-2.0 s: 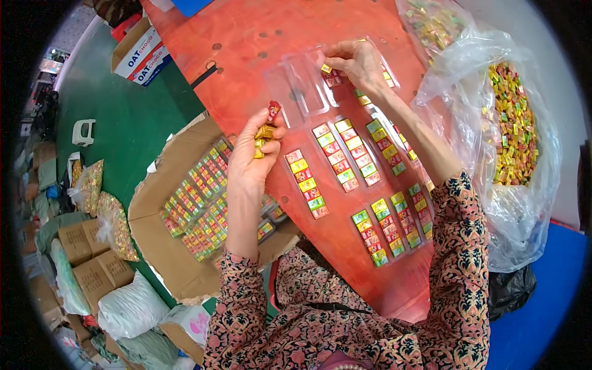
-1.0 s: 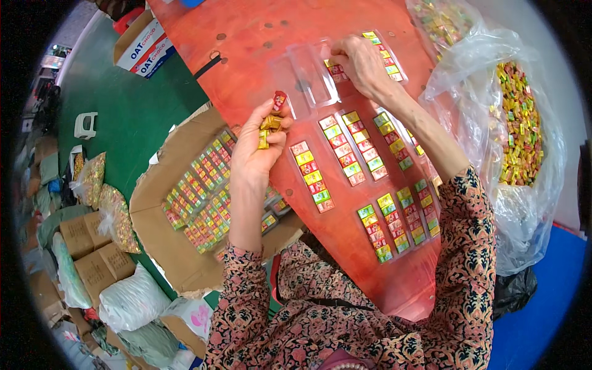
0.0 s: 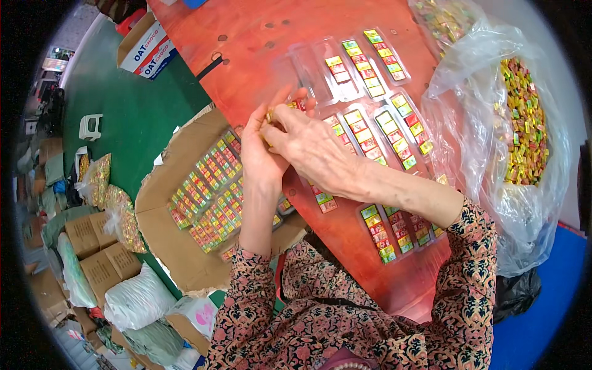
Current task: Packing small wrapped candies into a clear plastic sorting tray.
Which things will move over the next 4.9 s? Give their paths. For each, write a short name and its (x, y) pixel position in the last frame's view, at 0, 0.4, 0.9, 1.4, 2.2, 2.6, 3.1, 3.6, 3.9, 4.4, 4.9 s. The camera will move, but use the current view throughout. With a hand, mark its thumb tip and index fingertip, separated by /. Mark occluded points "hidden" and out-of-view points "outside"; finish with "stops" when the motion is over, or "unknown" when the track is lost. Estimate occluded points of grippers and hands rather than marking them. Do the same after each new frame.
handful of gold-wrapped candies: (271, 117) (268, 124) (263, 125) (272, 129) (269, 127) (268, 127) (259, 130) (254, 133) (254, 130) (251, 130) (256, 130)
red wrapped candy: (298, 105) (283, 109) (279, 110) (290, 112) (333, 55) stops
yellow wrapped candy: hidden (314, 64) (327, 45) hidden hidden hidden hidden hidden hidden hidden hidden
left hand: (266, 105)/(291, 86) (250, 111)/(270, 92) (250, 113)/(272, 94) (254, 116)/(274, 99) (256, 116)/(278, 100) (255, 116)/(276, 99) (244, 119)/(264, 104) (246, 118)/(257, 102) stops
right hand: (288, 146)/(276, 133) (329, 71)/(315, 56) (337, 48)/(330, 39) (293, 109)/(286, 96) (336, 47)/(339, 44) (339, 54)/(340, 52) (314, 56)/(319, 63) (516, 85)/(514, 79) (516, 108)/(519, 104) (523, 131)/(523, 128) (518, 138)/(522, 135)

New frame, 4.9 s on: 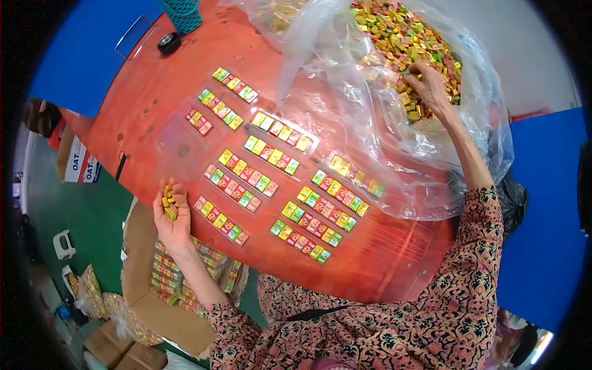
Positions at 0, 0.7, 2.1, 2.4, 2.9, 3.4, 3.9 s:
handful of gold-wrapped candies: (169, 203) (176, 200) (180, 198) stops
green wrapped candy: hidden (232, 81) (190, 109) (190, 108) stops
left hand: (159, 195)/(161, 179) (164, 189)/(172, 177) (168, 188)/(176, 176) stops
right hand: (407, 76)/(411, 70) (239, 77)/(238, 72) (196, 103)/(195, 100) (196, 104)/(194, 101) (194, 102)/(194, 99) (194, 106)/(196, 98) (193, 101)/(195, 95)

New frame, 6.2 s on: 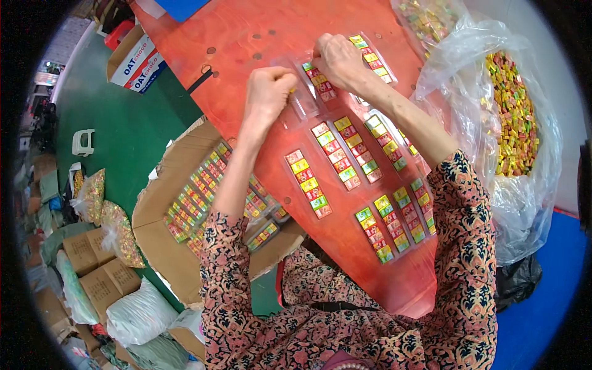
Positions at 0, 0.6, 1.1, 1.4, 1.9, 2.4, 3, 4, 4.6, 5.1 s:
handful of gold-wrapped candies: (291, 91) hidden hidden hidden (298, 95) (292, 87) (291, 70) (291, 73) (284, 74) (289, 76)
left hand: (291, 77)/(293, 80) (304, 81)/(303, 82) (304, 81)/(304, 82) (302, 82)/(303, 84) (301, 79)/(304, 85) (299, 73)/(303, 73) (294, 74)/(289, 76) (301, 62)/(301, 64) (291, 78)/(291, 72) (296, 81)/(290, 76)
right hand: (315, 56)/(318, 51) (323, 56)/(324, 52) (320, 54)/(327, 50) (317, 56)/(326, 59) (310, 57)/(317, 51) (312, 57)/(317, 57) (314, 65)/(313, 55) (310, 54)/(316, 49) (308, 61)/(316, 58) (304, 62)/(314, 59)

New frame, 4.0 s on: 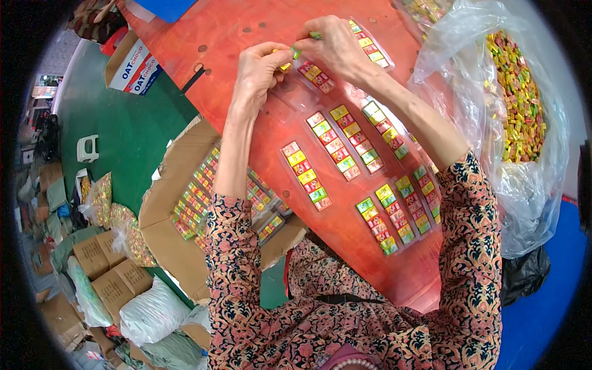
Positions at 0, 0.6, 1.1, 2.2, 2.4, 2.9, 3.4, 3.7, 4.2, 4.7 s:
handful of gold-wrapped candies: (282, 65) (275, 66) (280, 68) (253, 88) (268, 83) (241, 102) (242, 112) (242, 113) stops
clear plastic candy tray: (314, 74) (311, 73) (309, 77) (302, 78) stops
green wrapped candy: (296, 54) (299, 61) (295, 67) stops
green wrapped candy: (315, 35) hidden hidden (280, 49) (275, 61) (246, 76) (247, 86) (248, 87) (245, 91) (244, 92)
yellow wrapped candy: hidden hidden hidden hidden hidden (307, 46) (291, 50) (290, 58) (287, 60) (287, 62)
left hand: (291, 52)/(291, 54) (282, 69)/(282, 63) (288, 72)/(281, 68) (243, 63)/(265, 60) (259, 57)/(269, 59) (235, 77)/(246, 78) (235, 88)/(246, 88) (235, 89)/(247, 90) stops
right hand: (299, 44)/(306, 37) (299, 51)/(308, 47) (295, 52)/(306, 48) (282, 42)/(276, 42) (271, 50)/(271, 51) (299, 35)/(294, 33) (294, 48)/(295, 37) (291, 52)/(296, 43) (288, 52)/(295, 48) (298, 58)/(299, 52)

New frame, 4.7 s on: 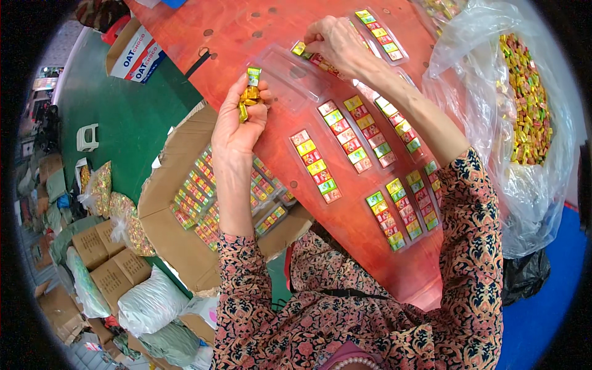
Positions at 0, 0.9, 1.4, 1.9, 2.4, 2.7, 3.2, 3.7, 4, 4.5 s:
handful of gold-wrapped candies: (248, 102) (258, 103) (242, 114) (254, 108) (258, 111) (247, 117) (238, 84) (254, 62) (270, 56) (244, 55)
green wrapped candy: (253, 76) (279, 60) (288, 70) (286, 69) (286, 69) (286, 69) (286, 69) (286, 69) (292, 57) (281, 60)
yellow wrapped candy: hidden hidden hidden (261, 94) (307, 68) (303, 80) (295, 74) (291, 70) (297, 63) (290, 65)
left hand: (242, 77)/(255, 78) (253, 80)/(262, 79) (232, 93)/(244, 90) (243, 87)/(257, 82) (241, 87)/(275, 77) (225, 95)/(258, 80) (233, 61)/(253, 60) (251, 41)/(265, 49) (270, 42)/(274, 53) (248, 37)/(260, 47)
right hand: (311, 44)/(312, 38) (279, 52)/(281, 50) (293, 60)/(295, 55) (268, 85)/(267, 76) (313, 67)/(310, 60) (312, 79)/(314, 75) (307, 75)/(306, 70) (303, 72)/(301, 68) (301, 67)/(300, 64) (408, 75)/(407, 66)

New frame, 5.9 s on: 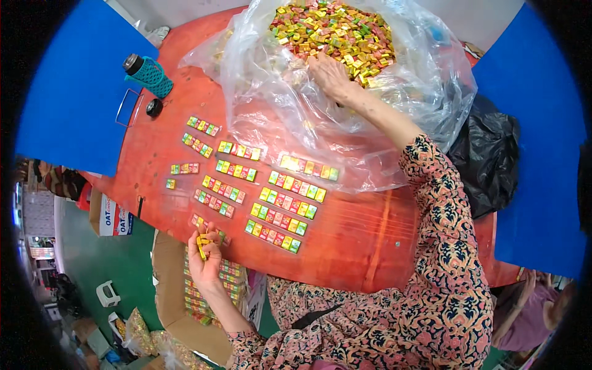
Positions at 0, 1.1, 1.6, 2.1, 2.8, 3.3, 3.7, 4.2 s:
handful of gold-wrapped candies: (202, 246) (209, 245) hidden hidden hidden (274, 97) (240, 146) (212, 205)
large clear bag of candies: (344, 79) (344, 79) (344, 79) (339, 90) (341, 82) (309, 87) (302, 79) (302, 79)
left hand: (193, 234)/(199, 225) (199, 231)/(204, 223) (298, 89)/(300, 81) (290, 92)/(291, 94) (293, 98)/(294, 99) (260, 85)/(274, 79) (222, 134)/(227, 128) (199, 191)/(206, 184)
right hand: (318, 70)/(317, 64) (363, 52)/(367, 52) (361, 57)/(363, 55) (356, 59)/(359, 55) (297, 63)/(293, 59) (269, 73)/(268, 72) (222, 144)/(211, 138) (216, 193)/(205, 187)

